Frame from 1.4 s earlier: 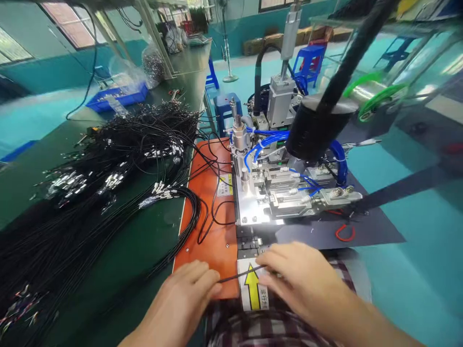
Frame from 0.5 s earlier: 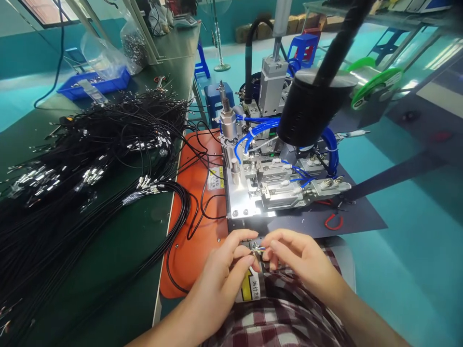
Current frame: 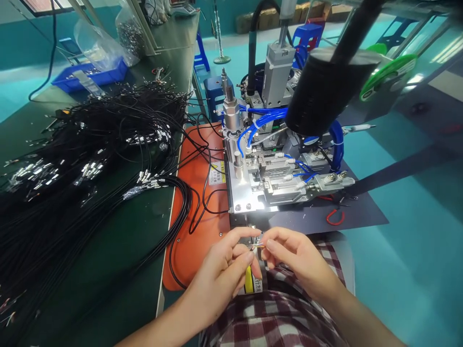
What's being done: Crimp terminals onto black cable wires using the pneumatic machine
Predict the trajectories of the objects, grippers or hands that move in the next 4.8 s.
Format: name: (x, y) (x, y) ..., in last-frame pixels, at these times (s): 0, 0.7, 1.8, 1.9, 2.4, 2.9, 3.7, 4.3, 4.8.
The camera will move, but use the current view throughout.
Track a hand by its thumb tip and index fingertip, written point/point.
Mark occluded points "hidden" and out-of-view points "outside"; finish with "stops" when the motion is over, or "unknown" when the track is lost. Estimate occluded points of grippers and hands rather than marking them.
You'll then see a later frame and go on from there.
black cable with colored wire ends: (255, 247) (261, 253) (253, 252) (254, 253) (258, 255) (255, 251) (259, 253) (261, 257) (262, 259)
left hand: (256, 251)/(260, 234) (260, 257)/(267, 247) (255, 242)/(253, 256) (256, 243)/(254, 257) (259, 248)/(255, 255) (252, 243)/(250, 253) (258, 252)/(255, 256) (260, 255)/(256, 259) (262, 257)/(258, 261)
right hand: (262, 241)/(262, 250) (263, 255)/(264, 270) (254, 256)/(256, 267) (259, 253)/(260, 261) (260, 254)/(262, 259) (257, 254)/(262, 263) (260, 255)/(263, 262) (264, 255)/(267, 262) (264, 258)/(266, 264)

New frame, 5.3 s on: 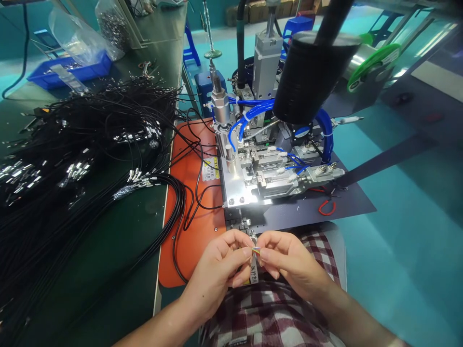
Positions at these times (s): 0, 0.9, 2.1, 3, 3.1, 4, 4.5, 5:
right hand: (258, 252)/(258, 256) (257, 249)/(257, 255) (259, 245)/(257, 246) (258, 251)/(257, 256) (259, 252)/(257, 257) (260, 248)/(260, 257) (258, 240)/(259, 250) (250, 241)/(253, 247)

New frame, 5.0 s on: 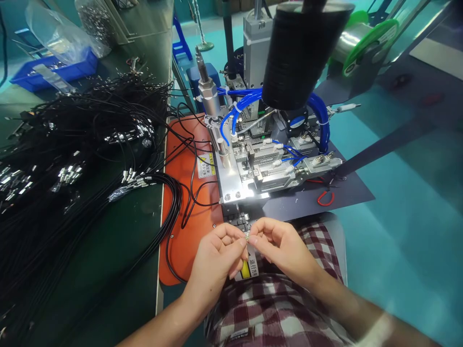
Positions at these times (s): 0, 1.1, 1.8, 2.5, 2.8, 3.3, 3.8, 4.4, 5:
black cable with colored wire ends: (247, 239) (248, 237) (245, 237) (249, 235) (246, 223) (246, 218) stops
left hand: (249, 236)/(244, 241) (249, 237)/(247, 244) (247, 233)/(244, 241) (244, 237)/(245, 234) (236, 230)/(245, 228) (237, 227)/(243, 220) stops
right hand: (248, 236)/(251, 241) (250, 233)/(256, 244) (249, 233)/(252, 244) (251, 228)/(258, 239) (249, 216)/(257, 226) (248, 213)/(256, 224) (248, 213)/(255, 223) (250, 214)/(255, 223) (256, 216)/(255, 219)

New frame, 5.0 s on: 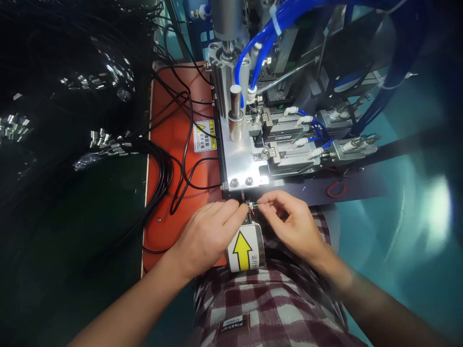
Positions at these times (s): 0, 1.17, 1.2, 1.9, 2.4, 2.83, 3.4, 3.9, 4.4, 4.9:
right hand: (262, 205)/(260, 208) (263, 204)/(261, 210) (263, 204)/(261, 210) (258, 202)/(261, 213) (256, 202)/(263, 216) (258, 200)/(263, 216) (256, 201)/(259, 214) stops

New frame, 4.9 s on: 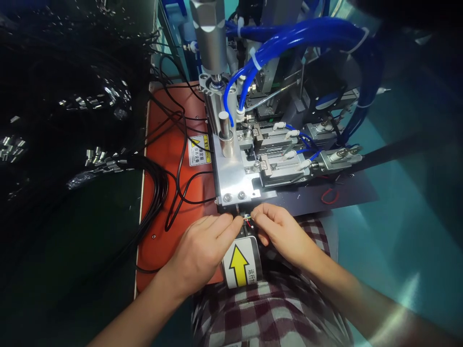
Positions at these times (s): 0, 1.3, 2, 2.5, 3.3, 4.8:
black cable with colored wire ends: (247, 219) (248, 218) (249, 218) (248, 223) (256, 251) (253, 248)
left hand: (235, 233)/(243, 220) (235, 234)/(245, 220) (235, 230)/(246, 220) (238, 242)/(246, 226) (257, 249)/(253, 258) (254, 244)/(247, 257)
right hand: (251, 212)/(255, 227) (252, 213)/(255, 225) (252, 214)/(255, 226) (258, 220)/(260, 232) (260, 245)/(266, 264) (253, 247)/(258, 257)

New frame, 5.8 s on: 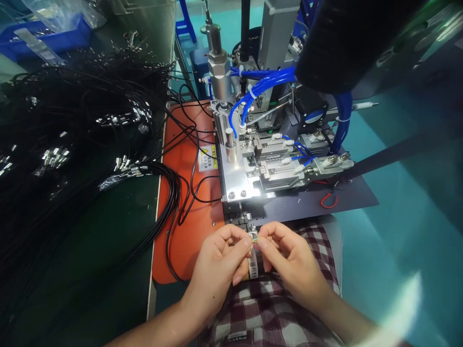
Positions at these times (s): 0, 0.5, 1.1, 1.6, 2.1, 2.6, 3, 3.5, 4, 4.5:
black cable with colored wire ends: (255, 240) (255, 240) (249, 224) (249, 217) stops
left hand: (254, 236)/(249, 249) (253, 239)/(253, 248) (236, 229)/(246, 225) (238, 229)/(247, 218) stops
right hand: (259, 238)/(259, 244) (259, 238)/(262, 249) (256, 217)/(261, 225) (252, 212)/(257, 222) (253, 213)/(257, 221) stops

